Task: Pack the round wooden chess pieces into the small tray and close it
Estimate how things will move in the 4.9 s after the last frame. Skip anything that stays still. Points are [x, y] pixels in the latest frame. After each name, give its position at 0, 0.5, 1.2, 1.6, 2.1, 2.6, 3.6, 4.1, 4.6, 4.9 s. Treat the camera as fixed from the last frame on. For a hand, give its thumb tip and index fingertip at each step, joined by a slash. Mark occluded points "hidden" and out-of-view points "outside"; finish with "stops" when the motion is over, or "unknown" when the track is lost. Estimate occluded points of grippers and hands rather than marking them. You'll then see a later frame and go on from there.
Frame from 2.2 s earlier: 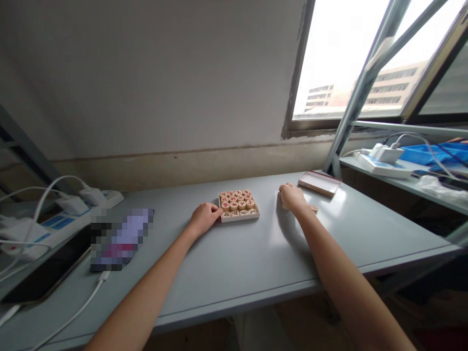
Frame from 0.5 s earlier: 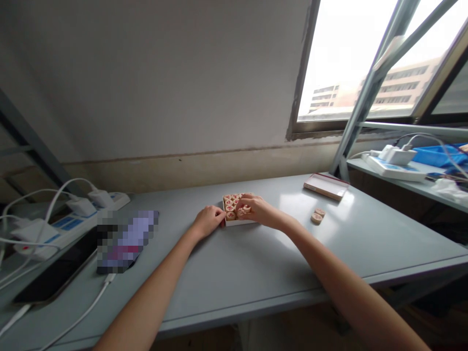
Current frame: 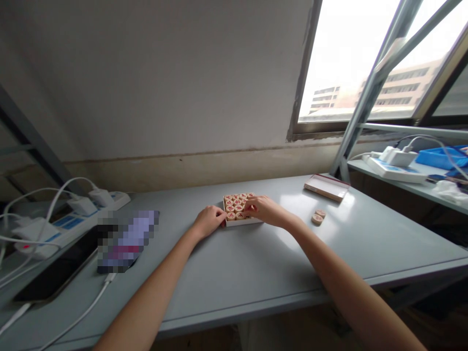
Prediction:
printed cardboard box lid: [326, 188] [326, 188] [326, 188] [326, 188] [326, 188] [326, 188] [326, 188] [326, 188] [322, 193] [265, 179]
round wooden chess piece: [317, 220] [317, 218] [256, 210] [249, 214] stops
round wooden chess piece: [320, 214] [320, 214] [320, 214] [320, 214] [314, 215] [258, 211] stops
left hand: [226, 213]/[223, 226] [226, 213]/[223, 225] [225, 214]/[223, 226] [225, 214]/[223, 226] [225, 215]/[223, 226] [225, 214]/[223, 226] [124, 223]/[110, 216] [112, 228]/[97, 221] [114, 218]/[101, 216] [183, 191]/[184, 179]
right hand: [244, 210]/[246, 214] [316, 219]/[314, 215] [253, 214]/[254, 210] [266, 207]/[263, 207] [302, 213]/[301, 213] [258, 215]/[255, 208] [263, 210]/[261, 210] [299, 192]/[300, 186] [307, 198]/[307, 201] [296, 170]/[278, 169]

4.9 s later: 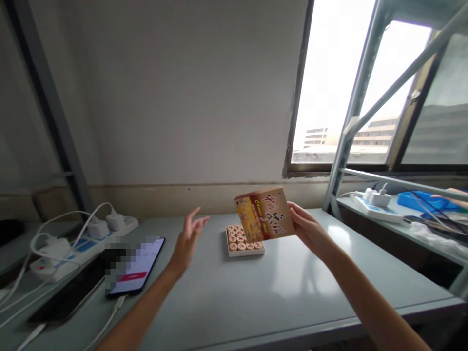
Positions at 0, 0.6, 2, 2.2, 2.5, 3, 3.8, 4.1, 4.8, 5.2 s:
printed cardboard box lid: [265, 214] [242, 234] [245, 237] [244, 237] [244, 227] [250, 222] [302, 225] [311, 229] stops
left hand: [198, 220]/[198, 209] [235, 229]/[227, 218] [233, 230]/[225, 220] unknown
right hand: [288, 208]/[275, 205] [256, 235]/[256, 220] [256, 222]/[258, 208] [255, 223]/[258, 214] [260, 221]/[260, 208] [269, 215]/[260, 206] [293, 225]/[284, 211] [289, 223]/[278, 207] [254, 223]/[250, 225] [254, 226]/[252, 224]

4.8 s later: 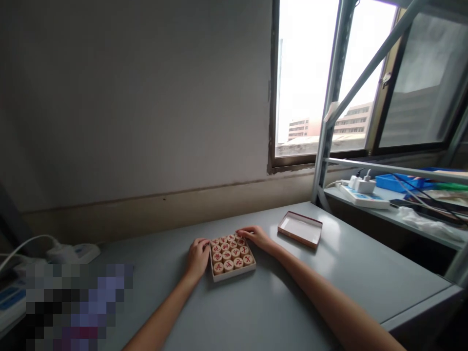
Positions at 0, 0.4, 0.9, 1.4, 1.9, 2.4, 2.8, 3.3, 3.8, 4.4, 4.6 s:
round wooden chess piece: [248, 259] [248, 259] [248, 259] [248, 259] [248, 259] [248, 259] [248, 259] [248, 259] [263, 251] hidden hidden
round wooden chess piece: [240, 238] [239, 238] [251, 233] stops
round wooden chess piece: [242, 245] [242, 245] [242, 245] [242, 243] [254, 239] stops
round wooden chess piece: [245, 252] [245, 252] [245, 252] [245, 252] [245, 252] [245, 250] [256, 243] [269, 237] [282, 232] stops
right hand: [238, 232]/[235, 234] [239, 236]/[237, 233] [250, 229]/[249, 228] [240, 245]/[240, 240] [252, 235]/[255, 234] [244, 254]/[242, 249] [253, 245]/[254, 239] [249, 261]/[245, 258] [261, 252]/[263, 251] [249, 240]/[240, 232] [259, 238]/[245, 230]

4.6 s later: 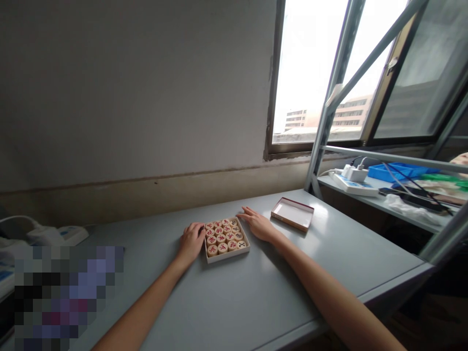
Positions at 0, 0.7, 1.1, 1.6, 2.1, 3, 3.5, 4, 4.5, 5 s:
round wooden chess piece: [243, 214] [259, 210] [270, 207] [270, 207] hidden hidden hidden hidden hidden hidden
round wooden chess piece: [225, 222] [225, 222] [232, 227] [233, 226] [264, 207] [261, 206] [262, 206] stops
round wooden chess piece: [227, 229] [227, 229] [227, 229] [227, 229] [227, 229] [227, 229] [227, 229] [227, 229] [235, 226] [271, 209]
right hand: [252, 221]/[239, 214] [269, 211]/[258, 204] [235, 225]/[225, 226] [236, 228]/[230, 225] [262, 207]/[259, 199] [262, 205]/[256, 204] [264, 206]/[259, 197] [253, 232]/[241, 227] [240, 231]/[235, 226] [267, 215]/[265, 209]

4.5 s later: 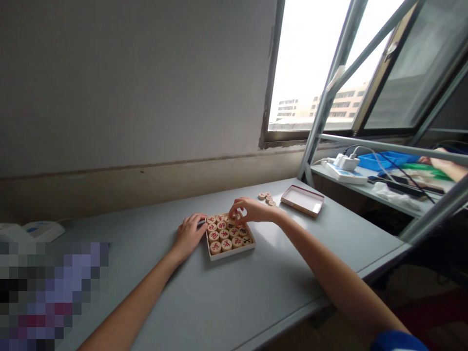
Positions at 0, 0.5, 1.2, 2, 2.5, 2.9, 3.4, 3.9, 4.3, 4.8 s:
round wooden chess piece: [237, 242] [237, 242] [237, 242] [237, 242] [237, 242] [237, 242] [237, 242] [237, 241] [239, 238] [245, 224]
round wooden chess piece: [235, 216] [268, 197] [267, 199] stops
round wooden chess piece: [234, 232] [234, 232] [234, 232] [234, 232] [241, 226] [267, 208] stops
right hand: [236, 221]/[230, 216] [262, 204]/[260, 198] [263, 200]/[263, 198] [244, 231]/[236, 224] [241, 232]/[237, 223] [264, 210]/[264, 206] [260, 209]/[258, 205] [242, 247]/[233, 241] [239, 246]/[232, 238] [246, 236]/[240, 228]

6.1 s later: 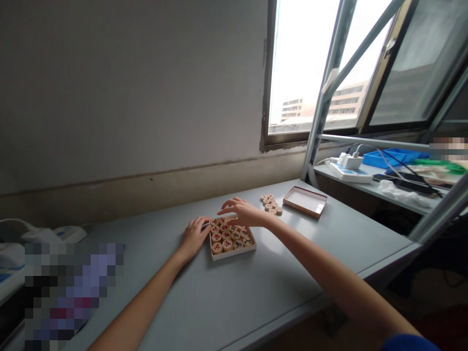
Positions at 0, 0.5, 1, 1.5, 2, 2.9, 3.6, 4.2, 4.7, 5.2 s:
round wooden chess piece: [222, 220] [224, 218] [255, 202] [259, 201] stops
round wooden chess piece: [223, 227] [223, 227] [223, 227] [223, 227] [223, 227] [228, 223] [258, 205] [262, 204] stops
round wooden chess piece: [225, 235] [225, 235] [225, 235] [225, 235] [225, 235] [225, 235] [225, 235] [225, 235] [225, 235] [236, 219]
right hand: [228, 223]/[220, 216] [227, 222]/[223, 217] [252, 201]/[253, 200] [258, 199]/[259, 204] [260, 200]/[256, 203] [228, 226]/[226, 219] [257, 208]/[258, 206] [261, 202]/[262, 204] [242, 222]/[234, 213] [237, 230]/[232, 221]

